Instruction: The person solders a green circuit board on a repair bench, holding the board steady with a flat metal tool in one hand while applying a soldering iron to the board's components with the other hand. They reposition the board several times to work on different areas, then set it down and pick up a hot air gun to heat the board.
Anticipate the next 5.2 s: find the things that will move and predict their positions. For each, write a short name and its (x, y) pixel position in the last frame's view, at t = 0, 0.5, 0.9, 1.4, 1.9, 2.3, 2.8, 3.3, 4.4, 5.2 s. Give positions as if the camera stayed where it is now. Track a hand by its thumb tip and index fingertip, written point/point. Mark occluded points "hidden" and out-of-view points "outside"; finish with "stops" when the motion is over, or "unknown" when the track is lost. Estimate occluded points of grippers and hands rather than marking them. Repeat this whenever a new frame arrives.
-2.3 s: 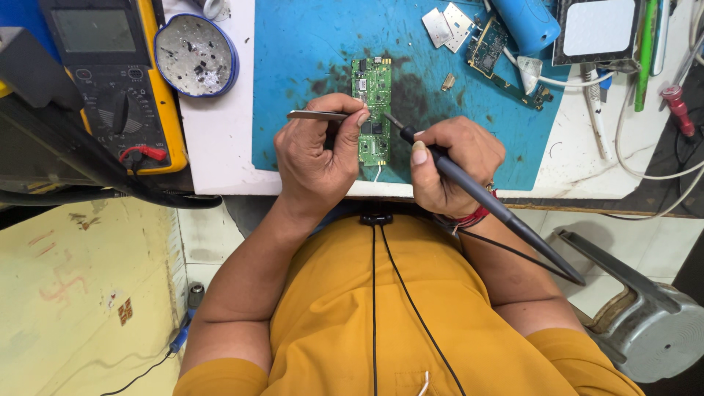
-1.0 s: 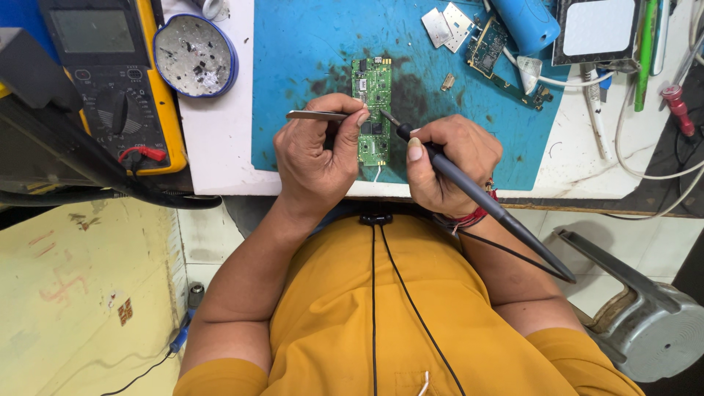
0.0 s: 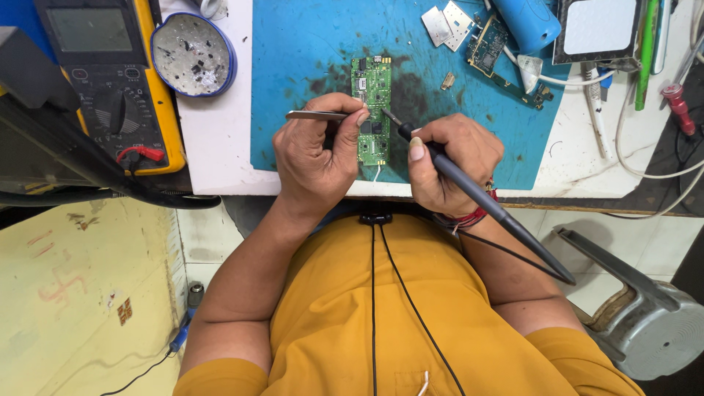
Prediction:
green circuit board: (371, 111) (371, 111) (371, 111) (371, 111) (365, 95) stops
metal tweezers: (329, 117) (328, 116) (329, 115) (296, 137) (240, 154) (301, 119) (317, 114) (316, 113) outside outside
grey soldering iron: (462, 180) (461, 180) (459, 182) (399, 143) (392, 134) (459, 152) (463, 170) stops
left hand: (363, 109)/(356, 106) (364, 108)/(356, 108) (364, 109)/(356, 106) (332, 126)/(321, 116) (285, 129)/(263, 115) (338, 116)/(325, 105) (350, 106)/(340, 100) (352, 102)/(343, 97) (315, 245)/(339, 238) unknown
right hand: (417, 136)/(424, 136) (417, 137)/(424, 137) (417, 137)/(425, 137) (402, 135)/(377, 111) (367, 118)/(379, 84) (418, 114)/(435, 94) (411, 128)/(419, 125) (407, 127)/(415, 126) (402, 126)/(409, 122) (407, 129)/(416, 122)

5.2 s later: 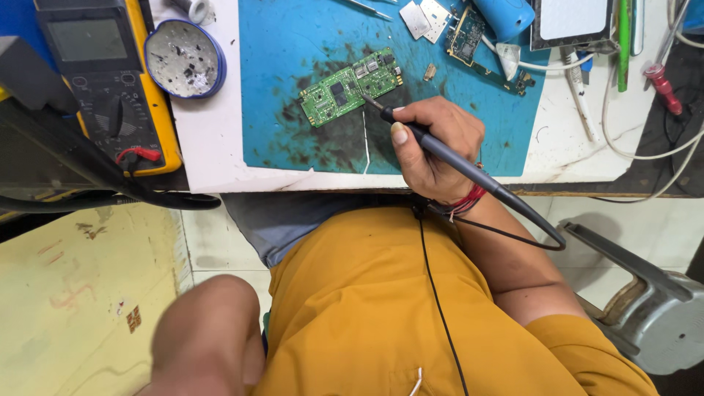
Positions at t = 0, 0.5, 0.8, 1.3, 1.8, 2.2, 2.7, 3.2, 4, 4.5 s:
green circuit board: (351, 87) (351, 87) (351, 87) (354, 88) (357, 88) (358, 87) (355, 96) (366, 100) stops
grey soldering iron: (449, 156) (443, 158) (442, 159) (445, 159) (446, 161) (451, 161) (410, 138) (476, 155) (458, 161) (453, 164)
right hand: (395, 122)/(404, 115) (394, 127)/(402, 116) (395, 126)/(404, 115) (398, 125)/(404, 122) (398, 125)/(403, 122) (401, 121)/(407, 117) (383, 108)/(394, 81) (419, 120)/(423, 115) (399, 127)/(404, 128) (396, 132)/(402, 128)

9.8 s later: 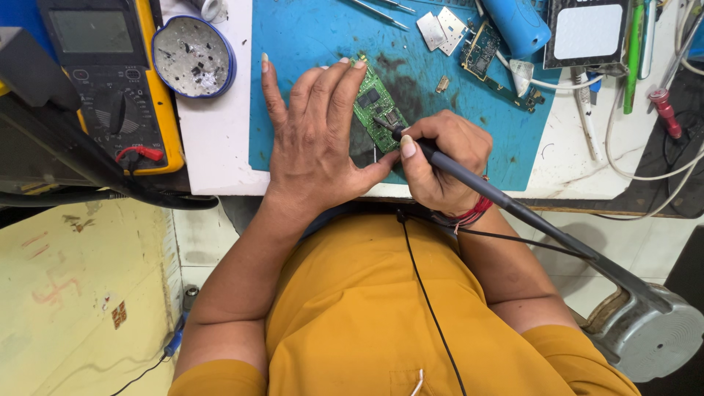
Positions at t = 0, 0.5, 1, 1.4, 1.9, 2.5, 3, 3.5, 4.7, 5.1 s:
grey soldering iron: (462, 173) (463, 174) (463, 174) (462, 174) (458, 180) (457, 180) (460, 156) (479, 170) (471, 170) (470, 170)
left hand: (396, 153)/(357, 64) (396, 153)/(357, 64) (396, 153)/(357, 64) (396, 153)/(357, 64) (396, 154)/(358, 64) (397, 155)/(357, 64) (369, 142)/(366, 78) (371, 131)/(362, 80) stops
right hand: (407, 135)/(413, 136) (407, 136)/(413, 138) (407, 136)/(413, 136) (407, 137)/(412, 138) (406, 140)/(411, 138) (402, 141)/(410, 139) (430, 123)/(456, 104) (425, 127)/(430, 134) (418, 126)/(424, 134) (417, 126)/(424, 135)

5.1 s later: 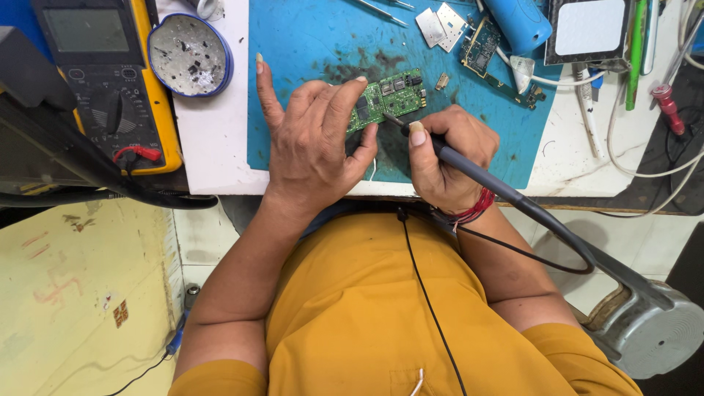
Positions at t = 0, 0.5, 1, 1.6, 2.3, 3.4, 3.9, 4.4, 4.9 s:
grey soldering iron: (470, 168) (469, 170) (471, 171) (468, 170) (473, 172) (470, 173) (474, 172) (474, 192) (419, 169)
right hand: (417, 124)/(424, 133) (415, 125)/(422, 133) (415, 125)/(423, 135) (413, 125)/(423, 135) (418, 126)/(424, 134) (414, 127)/(423, 137) (426, 126)/(433, 131) (440, 144)/(445, 143) (396, 137)/(400, 114)

